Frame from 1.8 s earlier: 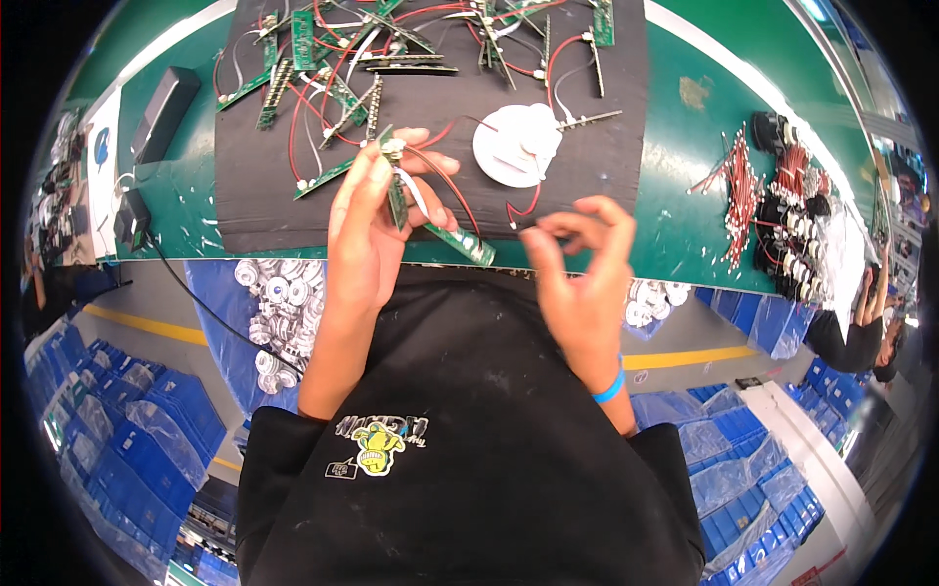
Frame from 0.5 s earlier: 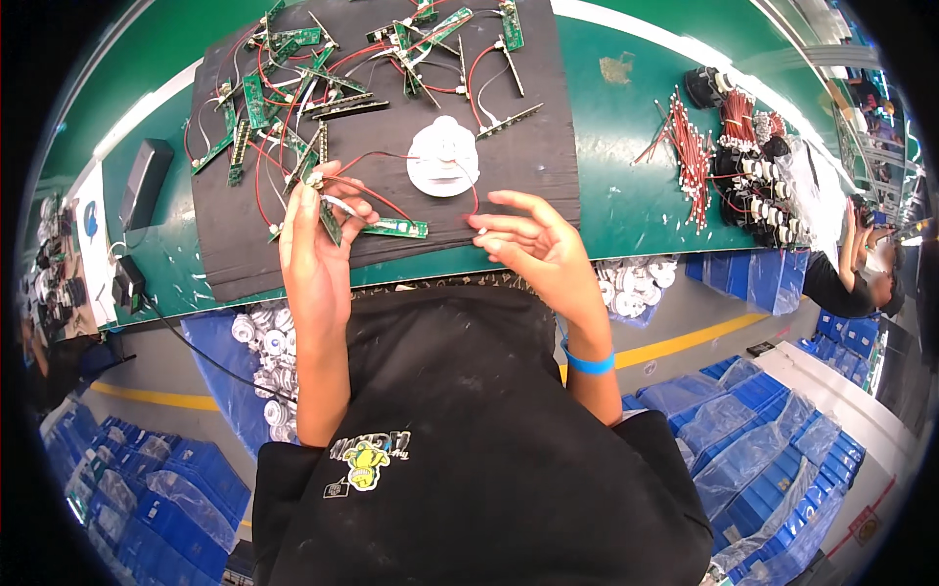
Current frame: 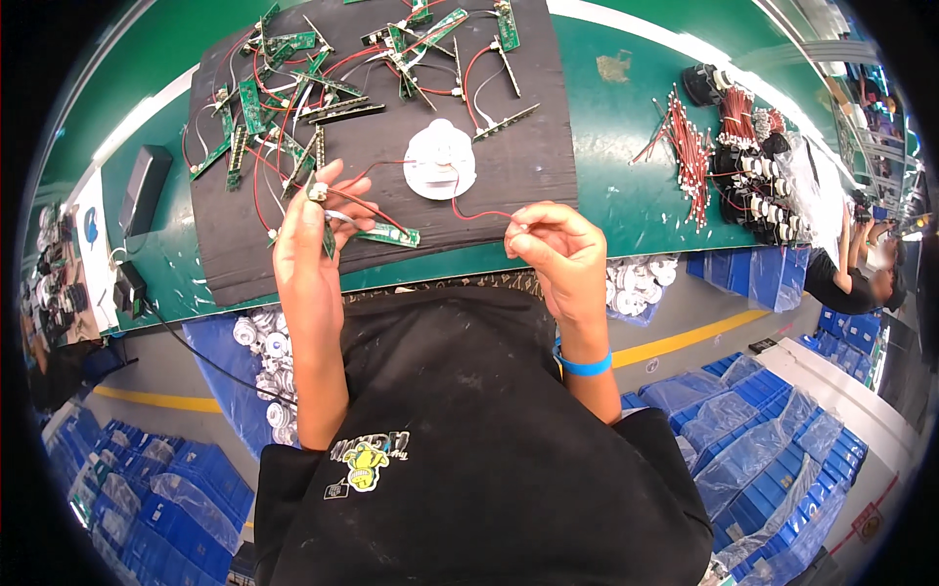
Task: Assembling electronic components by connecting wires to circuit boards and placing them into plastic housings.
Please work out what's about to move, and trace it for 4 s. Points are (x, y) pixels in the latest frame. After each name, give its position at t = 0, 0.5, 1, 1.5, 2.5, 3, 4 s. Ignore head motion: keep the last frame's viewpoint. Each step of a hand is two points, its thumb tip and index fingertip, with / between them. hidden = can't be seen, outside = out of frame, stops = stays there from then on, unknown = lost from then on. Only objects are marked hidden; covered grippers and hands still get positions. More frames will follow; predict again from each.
white round plastic housing with red wires: (439, 160) (427, 164) (399, 166) (395, 166) (390, 164) (431, 153) hidden
wired pair of green circuit boards: (352, 220) (366, 227) (330, 265) (335, 271) (351, 273) (390, 271) hidden
left hand: (309, 200)/(333, 163) (369, 219)/(377, 174) (383, 231)/(401, 181) (391, 232)/(415, 188) (401, 251)/(415, 210) (391, 256)/(414, 227) (92, 154)/(82, 144)
right hand: (513, 237)/(512, 217) (503, 203)/(484, 181) (431, 213)/(425, 198) (424, 226)/(419, 209) (415, 238)/(413, 212) (419, 242)/(406, 220) (527, 198)/(521, 207)

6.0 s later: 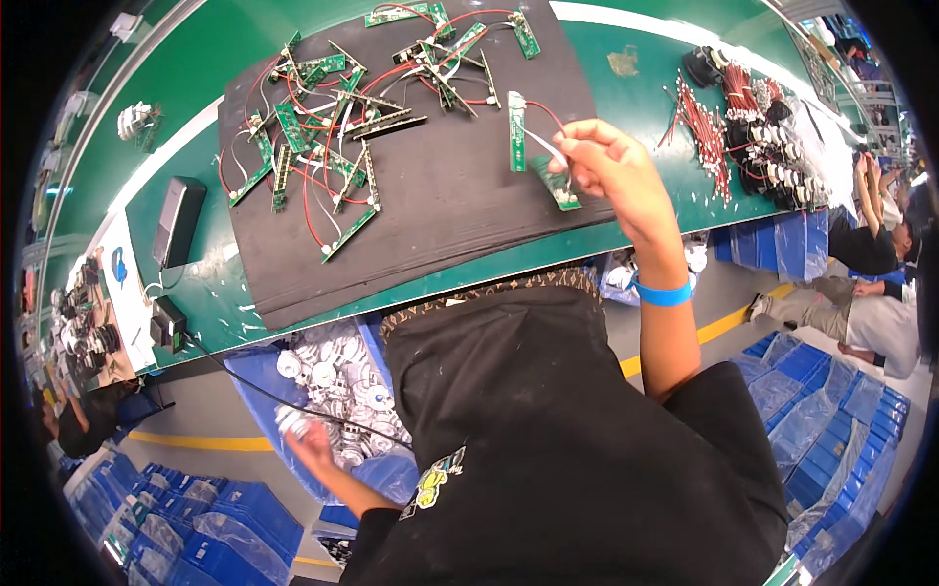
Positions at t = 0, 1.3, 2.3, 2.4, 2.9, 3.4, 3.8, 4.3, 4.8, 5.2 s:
white round plastic housing with red wires: (295, 423) (515, 142) (507, 153) (499, 152) (500, 147) hidden hidden hidden hidden hidden
wired pair of green circuit boards: (540, 154) (546, 249) (415, 239) (400, 237) (410, 196) (456, 204) (470, 221) (475, 227) stops
left hand: (277, 439)/(277, 426) (516, 264)/(509, 198) (378, 267)/(392, 222) (373, 260)/(389, 217) (342, 178)/(380, 146) (396, 168)/(434, 142) (428, 184)/(451, 162) (438, 191)/(455, 167) (452, 193)/(443, 159) (455, 199)/(446, 165)
right hand: (572, 145)/(564, 143) (597, 209)/(582, 241) (446, 126)/(442, 114) (440, 110)/(427, 106) (461, 63)/(440, 64) (465, 170)/(449, 142) (476, 179)/(464, 159) (484, 197)/(471, 167) (475, 182)/(475, 166) (472, 187)/(473, 174)

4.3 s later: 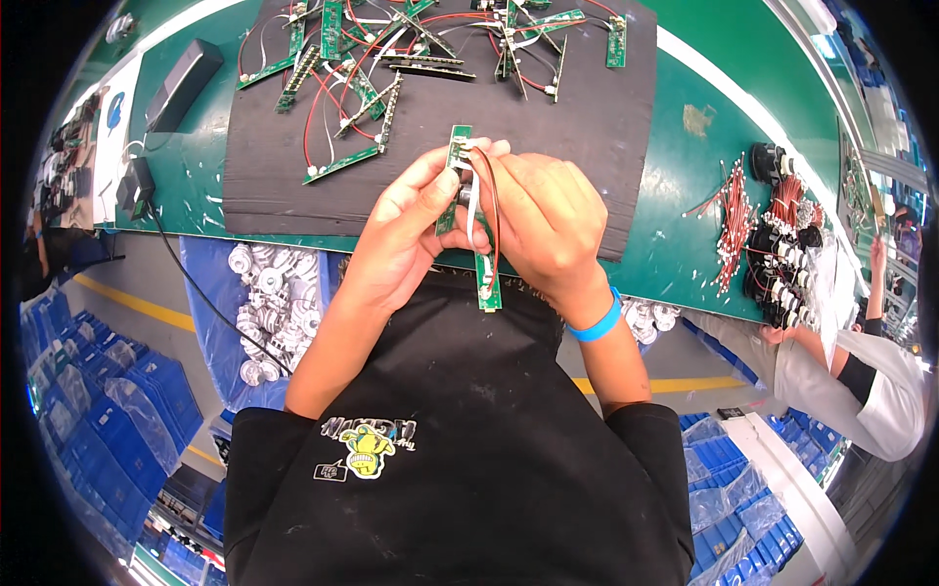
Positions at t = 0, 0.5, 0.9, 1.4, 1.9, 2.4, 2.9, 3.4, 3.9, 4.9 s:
white round plastic housing with red wires: hidden hidden hidden (523, 210) (513, 157) (548, 157) (573, 163) (582, 177) (598, 192) outside
wired pair of green circuit boards: (471, 220) (475, 223) (472, 227) (521, 224) (593, 306) (518, 233) (483, 233) (511, 253) (508, 268) hidden
left hand: (450, 168)/(481, 146) (463, 176)/(473, 134) (463, 184)/(473, 140) (427, 161)/(451, 134) (368, 133)/(390, 103) (401, 162)/(418, 118) (471, 202)/(492, 179) (493, 221)/(511, 199) (488, 240)/(502, 213) unknown
right hand: (495, 190)/(495, 158) (493, 173)/(500, 159) (487, 176)/(494, 166) (505, 258)/(543, 240) (592, 240)/(603, 233) (610, 207)/(611, 184) (526, 209)/(526, 185) (526, 218)/(541, 209) (529, 230)/(540, 214) (562, 222)/(556, 210)

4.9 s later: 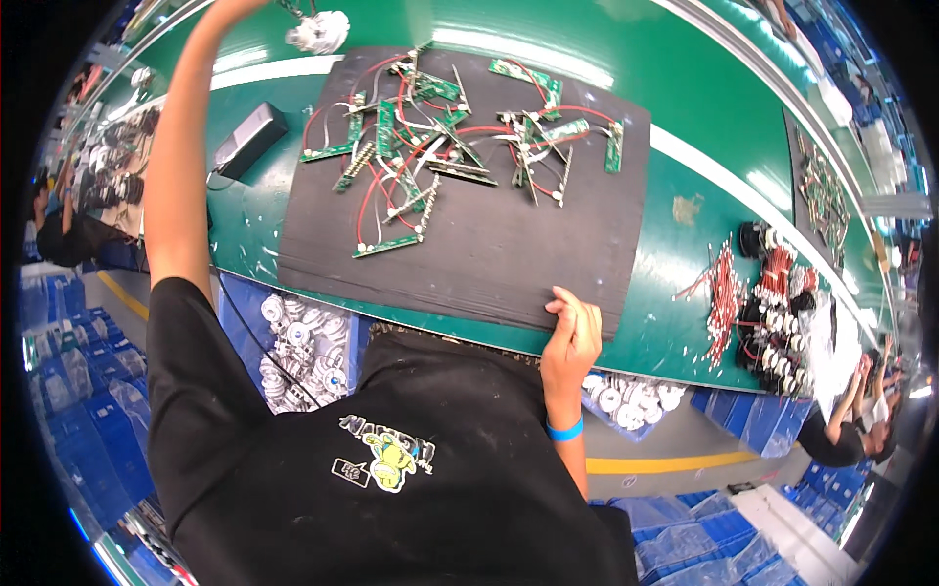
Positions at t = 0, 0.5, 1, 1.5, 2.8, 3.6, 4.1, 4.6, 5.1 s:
white round plastic housing with red wires: (318, 31) (186, 84) stops
wired pair of green circuit boards: (291, 9) (192, 100) stops
white round plastic housing with red wires: hidden hidden hidden hidden (220, 399) (431, 301) (447, 257) (463, 267) (463, 267)
wired pair of green circuit boards: hidden hidden hidden hidden hidden (494, 259) (578, 288) (560, 351) (390, 363)
black foam mat with circuit boards: (469, 190) (471, 191) (464, 200) (459, 193) (453, 211) stops
left hand: outside (290, 102)/(284, 68) (309, 218)/(282, 198) (311, 204)/(285, 196) (213, 407)/(218, 400) (440, 338)/(430, 261) (463, 291)/(435, 215) (435, 336)/(431, 273) (368, 405)/(388, 334)
right hand: (562, 306)/(557, 296) (546, 216)/(600, 184) (586, 269)/(626, 245) (625, 238)/(647, 220) (444, 273)/(448, 248) (536, 283)/(542, 282) (609, 274)/(598, 292) (620, 353)/(600, 365) (525, 251)/(529, 238)

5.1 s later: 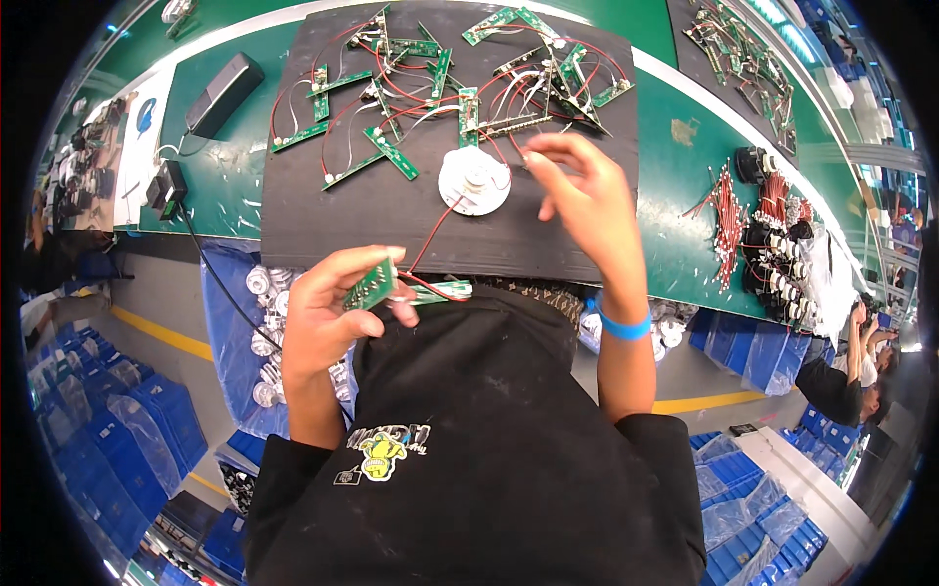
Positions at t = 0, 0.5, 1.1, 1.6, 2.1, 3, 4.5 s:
white round plastic housing with red wires: (474, 180) (468, 176) (472, 172) (460, 172) (447, 176) (450, 183) (448, 197)
wired pair of green circuit boards: (402, 289) (398, 284) (461, 247) (486, 253) (446, 260) (433, 294) (342, 269)
left hand: (380, 339)/(396, 259) (399, 315)/(405, 254) (422, 184)/(475, 178) (465, 210)/(500, 182) (449, 204)/(481, 192) (439, 240)/(472, 226) (317, 197)/(362, 180)
right hand: (536, 163)/(537, 154) (535, 124)/(527, 108) (517, 184)/(514, 171) (488, 207)/(502, 199) (474, 199)/(478, 178) (459, 242)/(465, 217) (454, 268)/(442, 246)

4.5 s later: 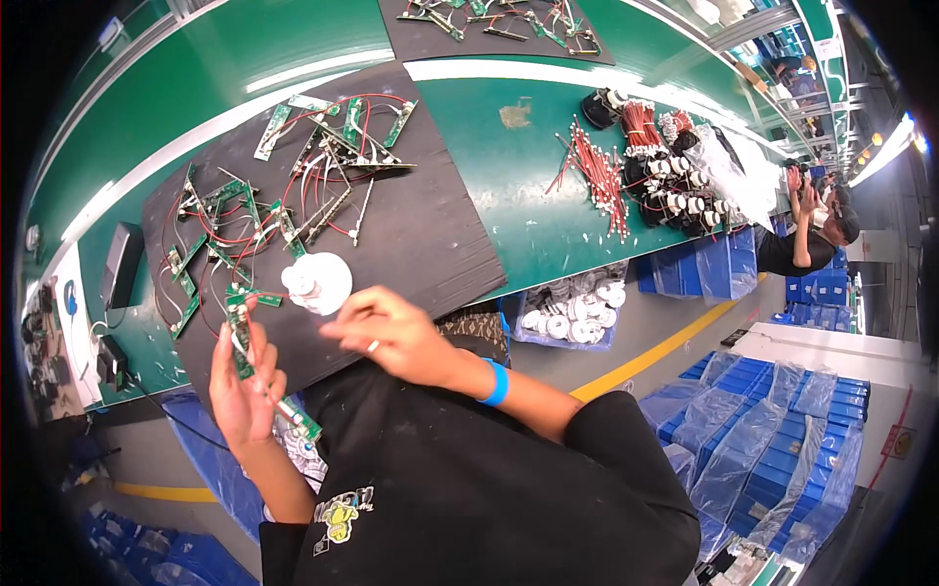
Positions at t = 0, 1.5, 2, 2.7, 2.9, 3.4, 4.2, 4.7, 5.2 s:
white round plastic housing with red wires: (318, 283) (342, 265) (341, 262) (345, 256) (220, 322) (159, 69) (122, 107) (87, 155) (87, 155)
wired pair of green circuit boards: (264, 378) (359, 343) (358, 336) (250, 225) (147, 205) (139, 79) (114, 161) stops
left hand: (220, 327)/(250, 296) (333, 315)/(348, 278) (335, 316)/(346, 282) (281, 324)/(256, 290) (100, 195)/(126, 165) (136, 79)/(133, 67) (306, 473)/(286, 471) (305, 455)/(297, 452) (278, 462)/(270, 463)
right hand: (351, 340)/(330, 327) (362, 314)/(359, 298) (361, 313)/(362, 299) (423, 275)/(410, 254) (414, 277)/(407, 261) (409, 278)/(405, 267) (439, 232)/(431, 233) (402, 264)/(397, 249) (425, 235)/(417, 214)

